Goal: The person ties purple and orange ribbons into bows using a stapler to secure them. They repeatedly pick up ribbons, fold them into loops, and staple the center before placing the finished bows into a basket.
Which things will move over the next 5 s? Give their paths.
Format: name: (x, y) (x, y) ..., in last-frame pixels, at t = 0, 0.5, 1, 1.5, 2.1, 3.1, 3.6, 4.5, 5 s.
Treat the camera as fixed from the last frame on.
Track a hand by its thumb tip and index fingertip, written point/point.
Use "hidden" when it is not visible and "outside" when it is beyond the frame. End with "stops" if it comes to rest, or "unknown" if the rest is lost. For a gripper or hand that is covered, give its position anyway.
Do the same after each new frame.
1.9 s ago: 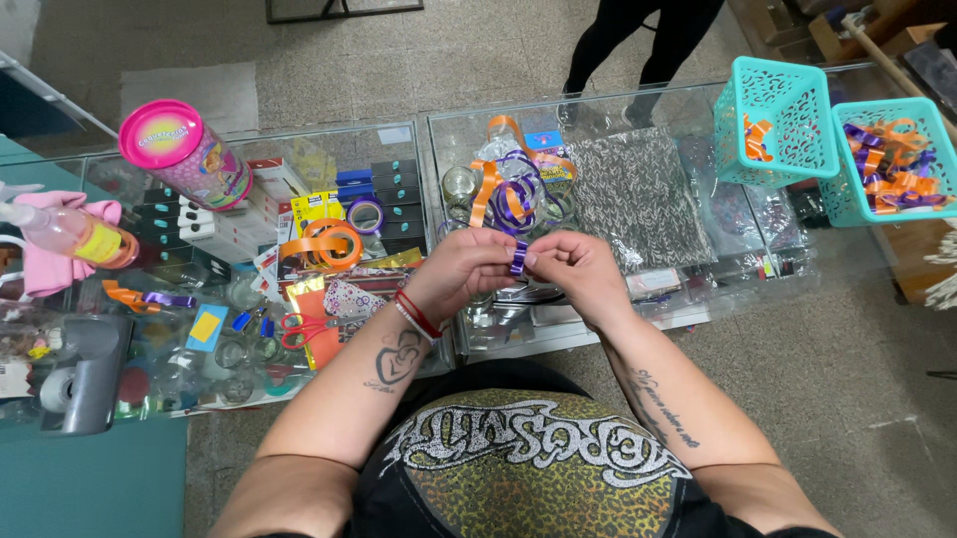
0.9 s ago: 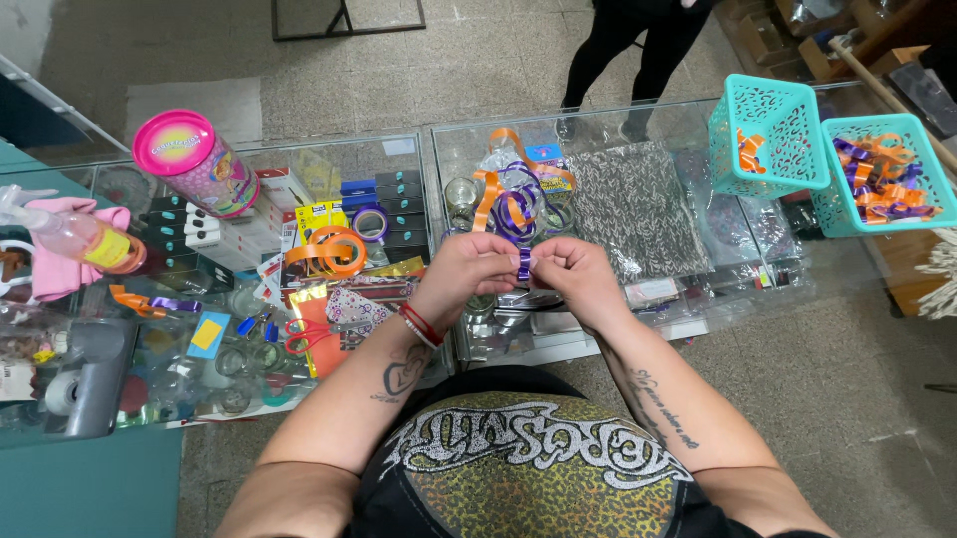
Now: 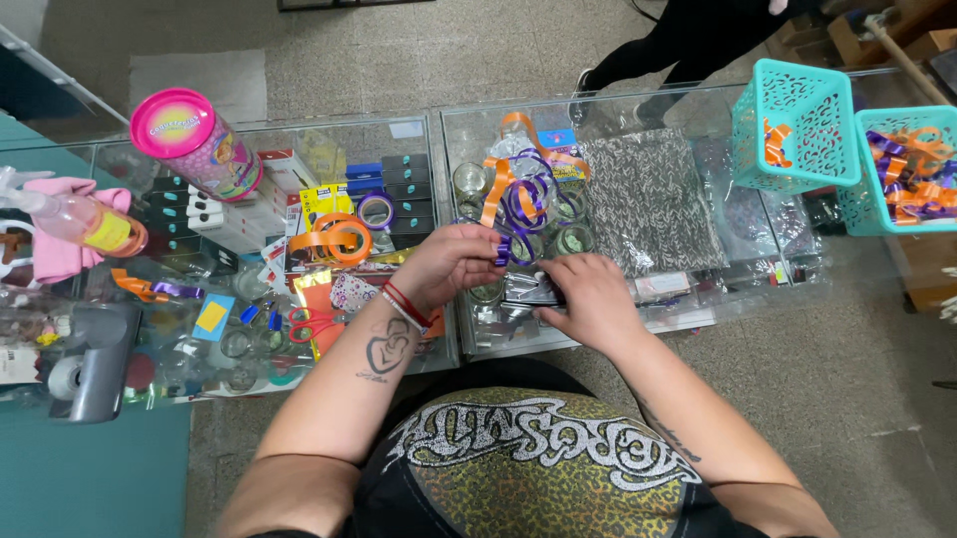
purple ribbon strip: (504, 251) (505, 258) (510, 263) (511, 252) (495, 244) (517, 251) (537, 233) (546, 257) (543, 256)
black and silver stapler: (534, 290) (542, 281) (546, 276) (544, 273) (533, 287) (543, 292) stops
left hand: (500, 250)/(504, 241) (503, 252)/(506, 246) (509, 259)/(514, 246) (507, 248)/(512, 237) (486, 241)/(492, 234) (505, 248)/(513, 231) (524, 264)/(530, 247) (539, 264)/(544, 267) (521, 219)/(528, 216)
right hand: (543, 314)/(541, 267) (541, 298)/(537, 265) (543, 299)/(545, 256) (542, 293)/(545, 254) (541, 309)/(543, 268) (531, 256)/(521, 248) (557, 226)/(538, 235) (549, 240)/(541, 229) (540, 241)/(540, 231)

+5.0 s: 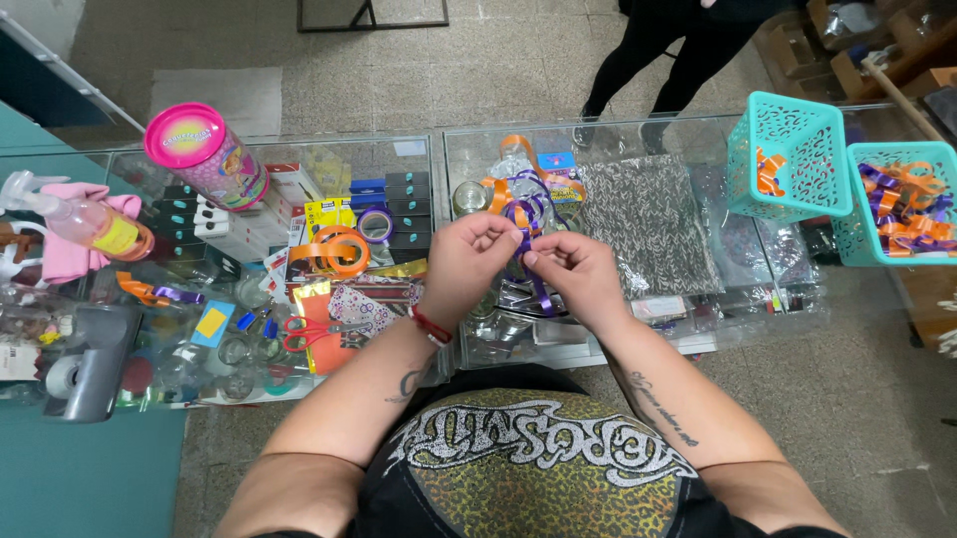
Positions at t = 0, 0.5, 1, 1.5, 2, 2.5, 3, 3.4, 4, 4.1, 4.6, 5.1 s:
purple ribbon strip: (534, 273) (524, 274) (538, 296) (549, 299) (556, 303) (530, 265) (535, 278) (534, 279) (533, 275) (533, 275) (528, 273) (525, 286)
left hand: (513, 237)/(520, 234) (528, 247)/(533, 246) (534, 263)/(538, 267) (541, 276)/(548, 262) (543, 277)/(547, 269) (520, 256)/(529, 251) (524, 271)/(530, 270) (527, 269)/(532, 269) (525, 269)/(529, 269) (523, 267)/(529, 267) (520, 265)/(525, 265) (519, 275)/(524, 274)
right hand: (532, 259)/(533, 249) (540, 253)/(530, 253) (547, 263)/(541, 268) (556, 276)/(552, 269) (559, 278)/(553, 273) (547, 280)/(539, 268) (549, 266)/(559, 261) (545, 267)/(562, 265) (546, 271)/(547, 277) (547, 269)/(546, 276) (537, 277)/(536, 280) (530, 278)/(539, 303)

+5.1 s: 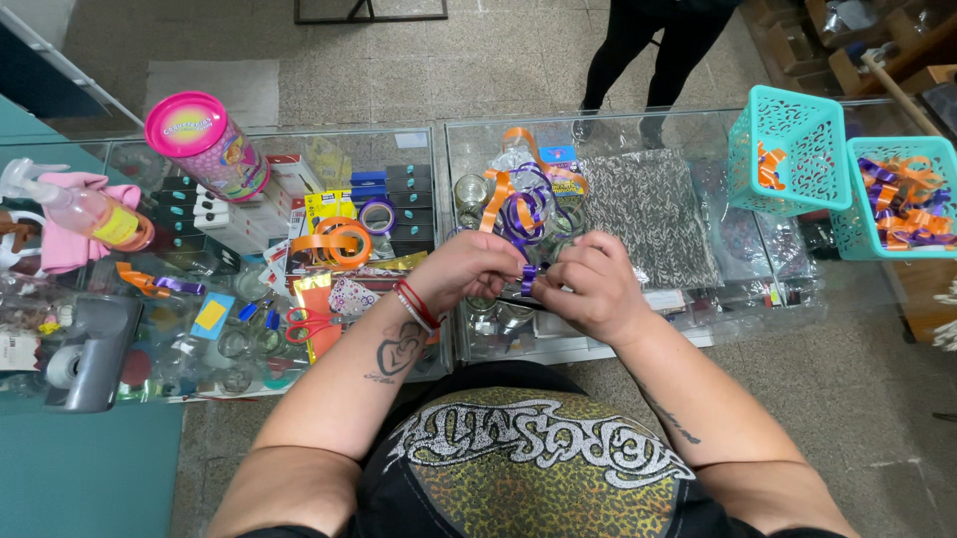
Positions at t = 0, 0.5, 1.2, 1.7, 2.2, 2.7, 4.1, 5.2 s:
purple ribbon strip: (528, 278) (535, 273) (531, 254) (538, 268) (542, 283) (544, 283) (548, 273) (564, 267)
left hand: (522, 268)/(526, 267) (525, 266)/(529, 266) (508, 249)/(515, 249) (523, 256)/(530, 254) (536, 275)/(537, 273) (537, 281)/(541, 278) (546, 270)/(548, 262) (556, 271)/(558, 264)
right hand: (534, 270)/(542, 294) (550, 265)/(549, 278) (563, 256)/(555, 252) (570, 260)/(562, 263) (560, 272)/(554, 281) (563, 278)/(560, 286) (556, 272)/(553, 266) (568, 268)/(568, 269)

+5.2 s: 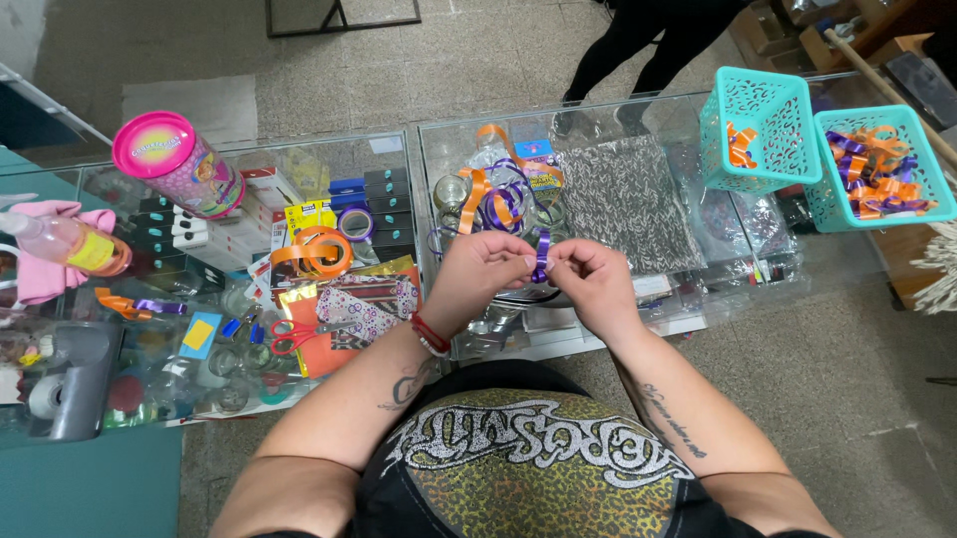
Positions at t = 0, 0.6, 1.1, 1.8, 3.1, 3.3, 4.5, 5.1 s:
purple ribbon strip: (541, 257) (532, 263) (523, 261) (547, 265) (502, 252) (491, 251) stops
black and silver stapler: (523, 294) (523, 294) (523, 294) (523, 294) (519, 290) (519, 289) (530, 272) (524, 269)
left hand: (534, 262)/(535, 255) (526, 262)/(534, 259) (521, 257)/(527, 253) (539, 262)/(540, 252) (500, 252)/(503, 243) (489, 250)/(494, 242) stops
right hand: (545, 258)/(545, 259) (552, 242)/(543, 241) (534, 255)/(533, 244) (550, 262)/(561, 231) (528, 301)/(527, 262) (526, 307)/(522, 266) (535, 283)/(518, 261) (523, 281)/(525, 268)

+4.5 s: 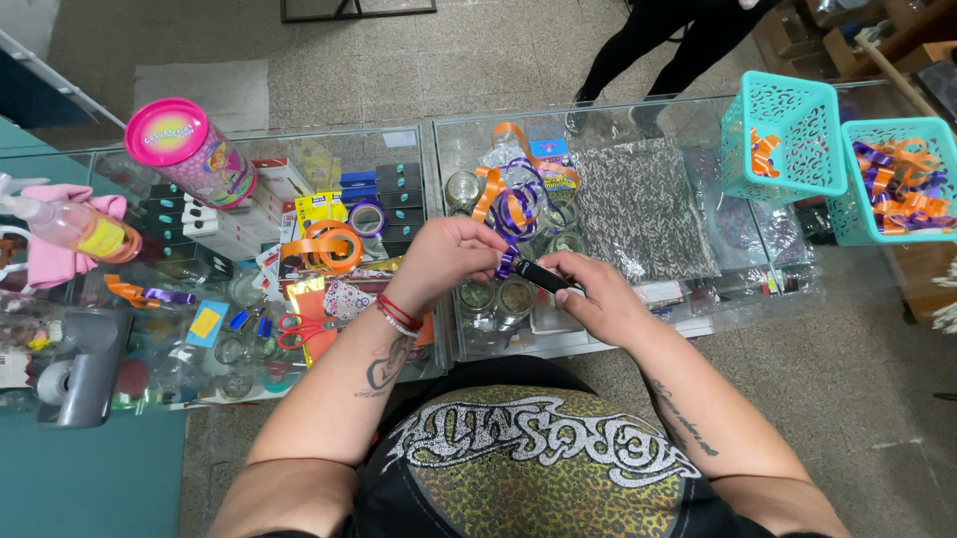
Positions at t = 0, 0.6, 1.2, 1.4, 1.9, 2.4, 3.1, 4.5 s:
purple ribbon strip: (507, 262) (503, 262) (485, 241) (486, 243) (505, 251) (519, 257) (775, 152) (769, 160)
black and silver stapler: (544, 278) (538, 274) (521, 293) stops
left hand: (500, 260)/(506, 247) (500, 257)/(506, 244) (482, 242)/(491, 227) (486, 241)/(497, 231) (504, 253)/(507, 241) (512, 260)/(515, 240) (534, 252)/(538, 237) (506, 260)/(510, 260)
right hand: (550, 290)/(533, 266) (537, 287)/(539, 273) (523, 317)/(526, 273) (524, 318)/(527, 271) (508, 273)/(517, 243) (530, 268)/(528, 248) (778, 158)/(783, 160) (525, 259)/(528, 258)

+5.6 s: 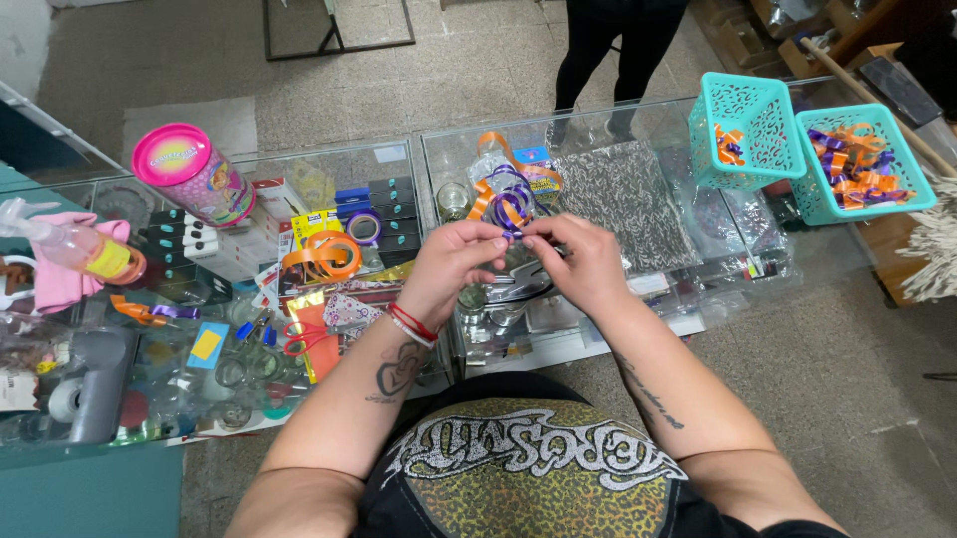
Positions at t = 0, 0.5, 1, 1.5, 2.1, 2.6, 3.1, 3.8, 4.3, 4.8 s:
purple ribbon strip: (513, 235) (513, 290) (519, 290) (541, 296) (532, 285) (535, 290) (541, 291) (533, 284) (519, 289) (514, 270)
left hand: (503, 243)/(508, 236) (502, 240)/(503, 227) (500, 248)/(515, 245) (503, 245)/(524, 244) (501, 240)/(519, 239) (503, 243)/(520, 242) (505, 246)/(524, 243) (511, 235)/(522, 225) (526, 249)/(525, 241) (514, 236)/(518, 232)
right hand: (528, 238)/(525, 232) (513, 251)/(509, 249) (525, 250)/(515, 253) (538, 250)/(535, 254) (537, 249)/(528, 247) (540, 245)/(531, 243) (542, 248)/(538, 255) (540, 240)/(536, 244) (540, 253)/(532, 251) (535, 243)/(526, 238)

